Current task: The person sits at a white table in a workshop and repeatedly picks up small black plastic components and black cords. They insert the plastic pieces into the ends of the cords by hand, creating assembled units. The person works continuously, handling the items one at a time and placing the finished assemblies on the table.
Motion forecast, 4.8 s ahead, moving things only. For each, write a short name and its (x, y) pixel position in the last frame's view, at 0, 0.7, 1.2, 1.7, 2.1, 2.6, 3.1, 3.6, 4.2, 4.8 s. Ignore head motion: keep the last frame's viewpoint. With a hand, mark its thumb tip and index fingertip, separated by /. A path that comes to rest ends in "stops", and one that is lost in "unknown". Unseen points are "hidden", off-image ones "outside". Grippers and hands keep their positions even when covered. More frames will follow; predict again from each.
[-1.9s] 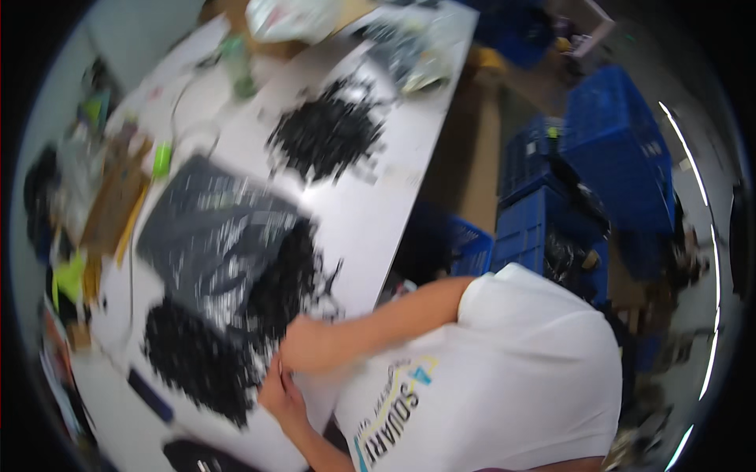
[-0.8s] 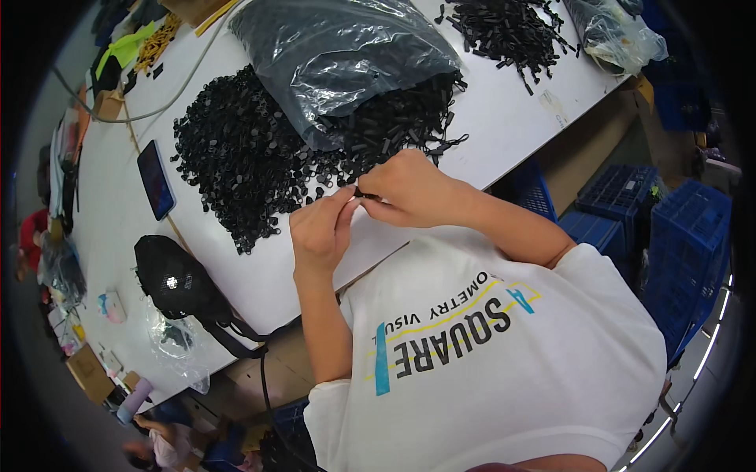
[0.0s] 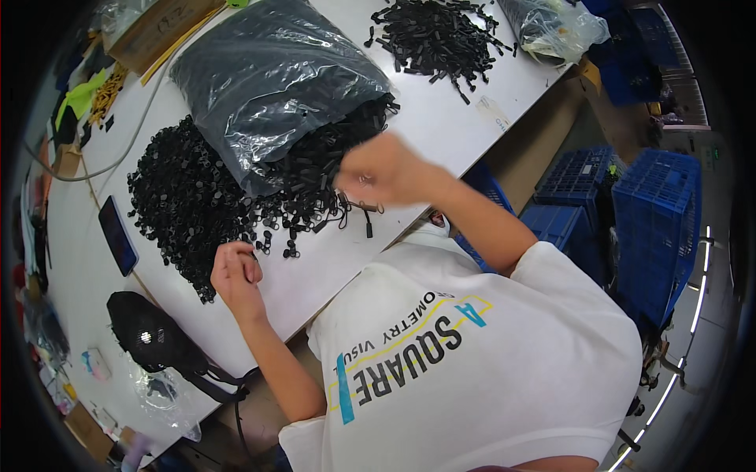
black cord pull: hidden (404, 47) (379, 92) (318, 182) (278, 256) (286, 265) (307, 285) (310, 286) (320, 252) (322, 248)
small black zipper slider: hidden hidden (253, 255) (260, 256) (265, 257) (291, 266) (314, 286) (316, 288) (306, 268) (303, 247)
left hand: (244, 252)/(253, 251) (261, 250)/(256, 267) (259, 257)/(251, 266) (255, 254)/(253, 259) (262, 264)/(257, 263) (279, 277)/(277, 270) (294, 290)/(295, 282) (299, 293)/(298, 283) (299, 267)/(298, 273) (290, 243)/(292, 244)
right hand: (345, 178)/(360, 176) (407, 49)/(406, 26) (379, 75)/(365, 73) (334, 116)/(334, 141) (291, 253)/(294, 244) (303, 258)/(296, 254) (319, 279)/(313, 279) (322, 283)/(316, 284) (319, 274)/(321, 259) (312, 261)/(312, 247)

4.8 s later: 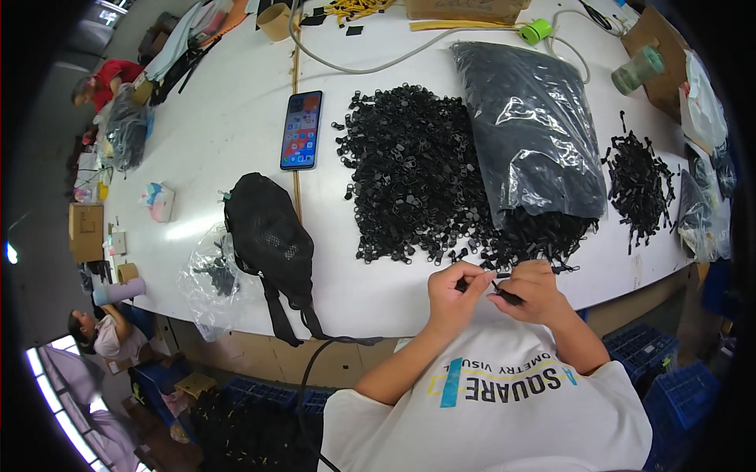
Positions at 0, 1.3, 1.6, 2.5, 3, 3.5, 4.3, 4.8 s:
black cord pull: (508, 296) (495, 288) (501, 299) (505, 288) (501, 292) (490, 297) (489, 308) (491, 296)
small black zipper slider: (494, 284) (484, 272) (494, 290) hidden hidden (493, 307) (488, 297) (485, 291)
left hand: (487, 275)/(486, 276) (481, 276)/(488, 275) (485, 284)/(490, 276) (494, 287)/(507, 278) (495, 286)/(504, 281) (493, 308)/(488, 298) (486, 296)/(485, 297) (467, 281)/(455, 285)
right hand: (490, 299)/(501, 291) (494, 296)/(503, 291) (500, 306)/(508, 302) (510, 296)/(510, 292) (500, 298)/(508, 294) (493, 311)/(505, 305) (500, 313)/(514, 313) (517, 313)/(531, 313)

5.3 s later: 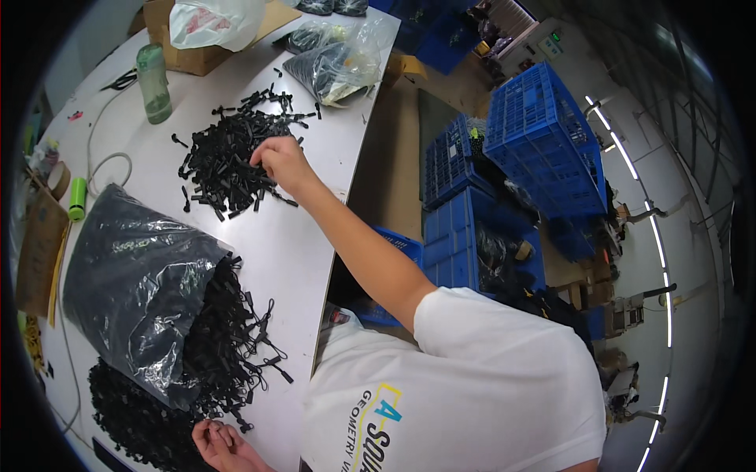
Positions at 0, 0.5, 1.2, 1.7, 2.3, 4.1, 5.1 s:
black cord pull: hidden hidden hidden (234, 340) (245, 400) (269, 415) (257, 395)
small black zipper slider: hidden hidden hidden (229, 419) (241, 422) (256, 418) hidden
left hand: (208, 427)/(196, 416) (216, 424)/(223, 428) (240, 414)/(239, 421) (227, 421)/(227, 424) (235, 428)/(233, 417) (254, 417)/(266, 416) (261, 409)/(247, 403)
right hand: (259, 160)/(252, 166) (231, 223)/(213, 227) (230, 301)/(224, 302) (244, 340)/(230, 345) (257, 399)/(261, 389) (280, 417)/(269, 412) (263, 391)/(262, 387)

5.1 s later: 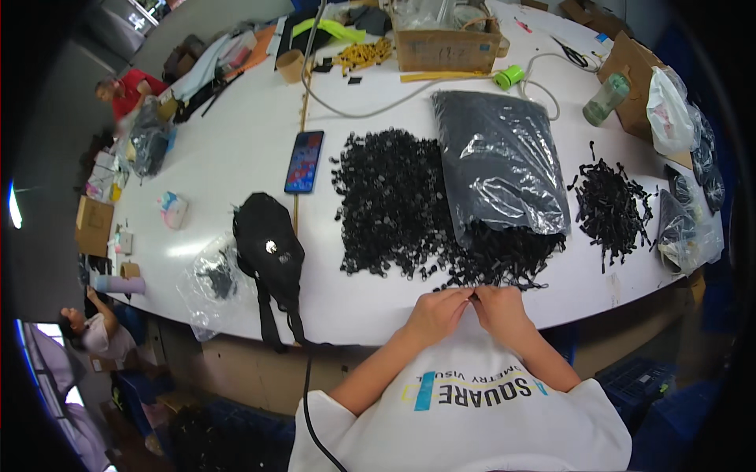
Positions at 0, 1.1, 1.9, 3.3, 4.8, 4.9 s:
black cord pull: (474, 297) (465, 299) (445, 301) hidden hidden hidden
left hand: (464, 303)/(469, 291) (459, 299)/(458, 296) (441, 296)/(434, 298) (411, 277)/(417, 273) (491, 294)/(504, 269) (492, 294)/(502, 268)
right hand: (475, 301)/(479, 299) (459, 301)/(472, 304) (449, 309)/(455, 310) (492, 286)/(510, 275) (491, 291)/(473, 288) (490, 291)/(474, 291)

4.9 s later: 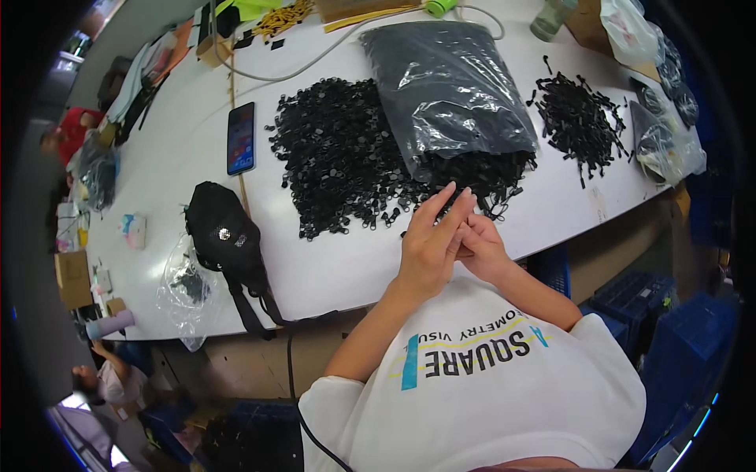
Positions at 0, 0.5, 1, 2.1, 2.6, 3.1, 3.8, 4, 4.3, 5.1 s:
black cord pull: hidden (472, 220) (447, 221) (432, 264) (441, 268) (427, 262) (441, 260) (433, 263) (440, 247) (442, 259)
small black zipper slider: hidden (452, 234) (427, 232) (428, 265) (431, 263) (423, 260) (436, 256) (433, 257) (428, 259) (418, 265)
left hand: (463, 226)/(467, 195) (448, 238)/(445, 230) (418, 237)/(420, 231) (423, 259)/(426, 274) (425, 255)/(428, 248) (415, 261)/(422, 252) (438, 260)/(430, 258) (436, 258)/(428, 257) (436, 242)/(436, 241) (422, 267)/(412, 269)
right hand: (462, 223)/(445, 226) (457, 226)/(455, 234) (451, 225)/(446, 217) (434, 277)/(440, 264) (435, 280)/(447, 269) (431, 269)/(439, 263) (442, 267)/(453, 262) (436, 272)/(449, 269) (443, 259)/(455, 257) (451, 272)/(460, 256)

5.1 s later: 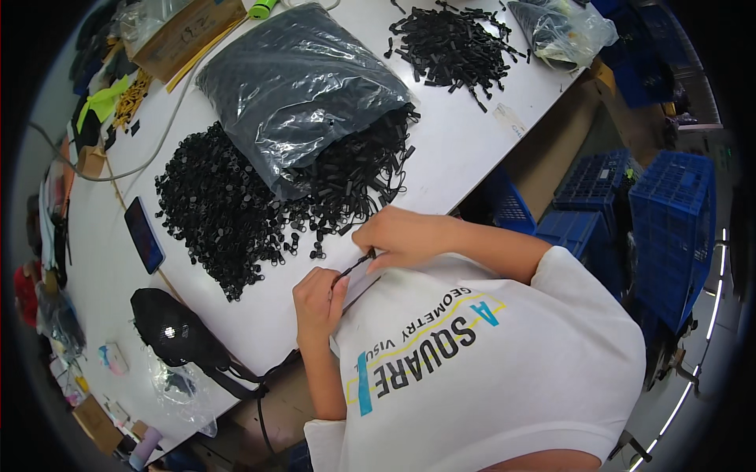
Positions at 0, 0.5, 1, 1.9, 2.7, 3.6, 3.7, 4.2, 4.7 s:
bunch of black cord pulls: hidden (350, 182) (345, 194) (387, 145) (386, 150) (369, 171) (367, 184) (334, 231) (331, 239)
small black zipper slider: (317, 253) (317, 253) (317, 253) (314, 252) (314, 261) (321, 251) (323, 250) (322, 235) (323, 237)
left hand: (344, 278)/(337, 284) (322, 275)/(313, 275) (318, 275)/(312, 276) (321, 257)/(307, 250) (311, 265)/(306, 265) (316, 256)/(312, 257) (319, 257)/(314, 258) (313, 235)/(311, 243) (320, 237)/(318, 245)
right hand: (373, 270)/(375, 250) (442, 91)/(457, 66) (354, 216)/(333, 192) (381, 117)/(385, 139) (372, 131)/(369, 158) (368, 148)/(354, 166) (358, 170)/(345, 183) (343, 237)/(348, 230) (349, 242)/(338, 232)

